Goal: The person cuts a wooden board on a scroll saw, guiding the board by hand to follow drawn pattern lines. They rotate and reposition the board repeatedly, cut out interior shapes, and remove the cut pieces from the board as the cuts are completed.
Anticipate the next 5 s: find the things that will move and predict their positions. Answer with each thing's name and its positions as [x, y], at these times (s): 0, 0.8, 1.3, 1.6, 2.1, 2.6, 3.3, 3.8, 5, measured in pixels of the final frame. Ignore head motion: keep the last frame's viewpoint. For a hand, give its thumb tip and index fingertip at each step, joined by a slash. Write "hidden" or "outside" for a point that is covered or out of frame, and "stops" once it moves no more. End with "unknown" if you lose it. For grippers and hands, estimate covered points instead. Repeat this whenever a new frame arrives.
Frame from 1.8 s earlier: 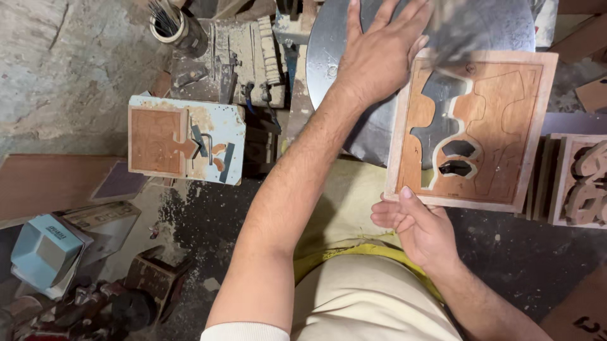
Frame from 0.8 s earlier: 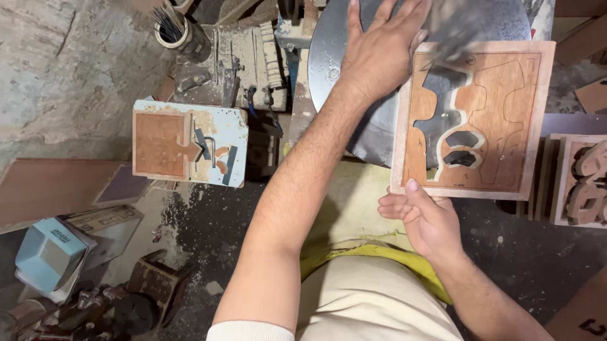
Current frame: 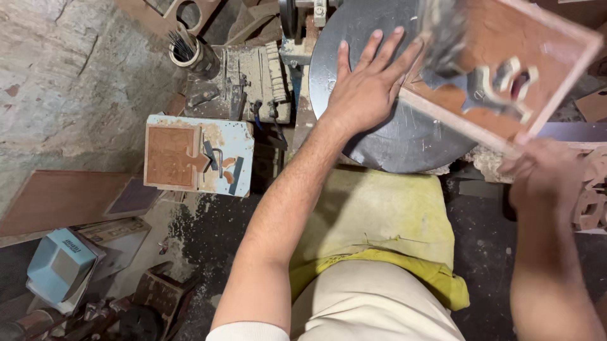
wooden board with pattern cutouts: [498, 59] [418, 23] [399, 58] [382, 56] [368, 47] [373, 42] [375, 41] [368, 42] [359, 43]
left hand: [400, 78]/[417, 43] [417, 103]/[386, 73] [366, 140]/[351, 105] [347, 117]/[332, 82] [390, 116]/[380, 75] [385, 109]/[381, 68] [387, 102]/[386, 57] [391, 104]/[381, 61] [394, 104]/[377, 64]

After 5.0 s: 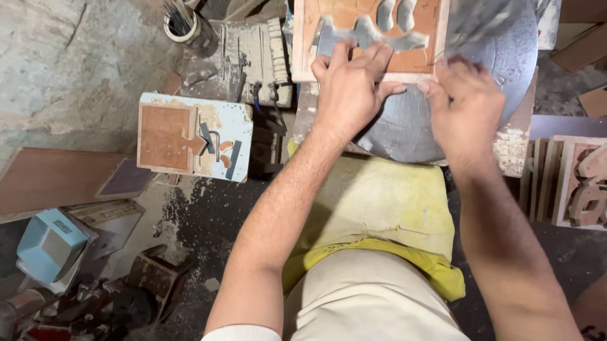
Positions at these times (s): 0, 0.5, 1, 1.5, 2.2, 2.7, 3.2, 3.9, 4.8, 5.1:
wooden board with pattern cutouts: [370, 23] [363, 23] [363, 36] [362, 111] [368, 117] [372, 112] [372, 111] [362, 26] [396, 27] [394, 26]
left hand: [402, 90]/[387, 47] [401, 93]/[386, 52] outside [317, 143]/[292, 128] [323, 142]/[318, 127] [327, 143]/[321, 128] [329, 136]/[318, 118] [382, 97]/[387, 57] [376, 94]/[392, 61] [377, 93]/[393, 60]
right hand: [424, 86]/[436, 69] [409, 102]/[439, 68] [411, 107]/[442, 68] [432, 83]/[441, 61] [438, 79]/[435, 57] [443, 72]/[442, 49] [443, 75]/[441, 48] [405, 105]/[442, 76] [536, 72]/[554, 55] [489, 73]/[502, 57]

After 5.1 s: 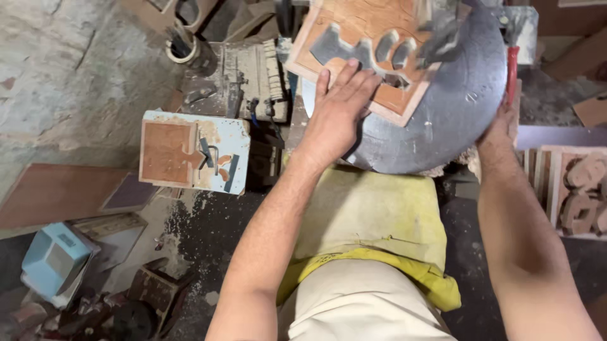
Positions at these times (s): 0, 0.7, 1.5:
wooden board with pattern cutouts: [377, 45] [356, 88] [383, 110]
left hand: [365, 108]/[378, 77] [409, 153]/[393, 104] [389, 91]/[364, 39]
right hand: [474, 87]/[486, 71] [417, 117]/[437, 85] [445, 76]/[444, 63]

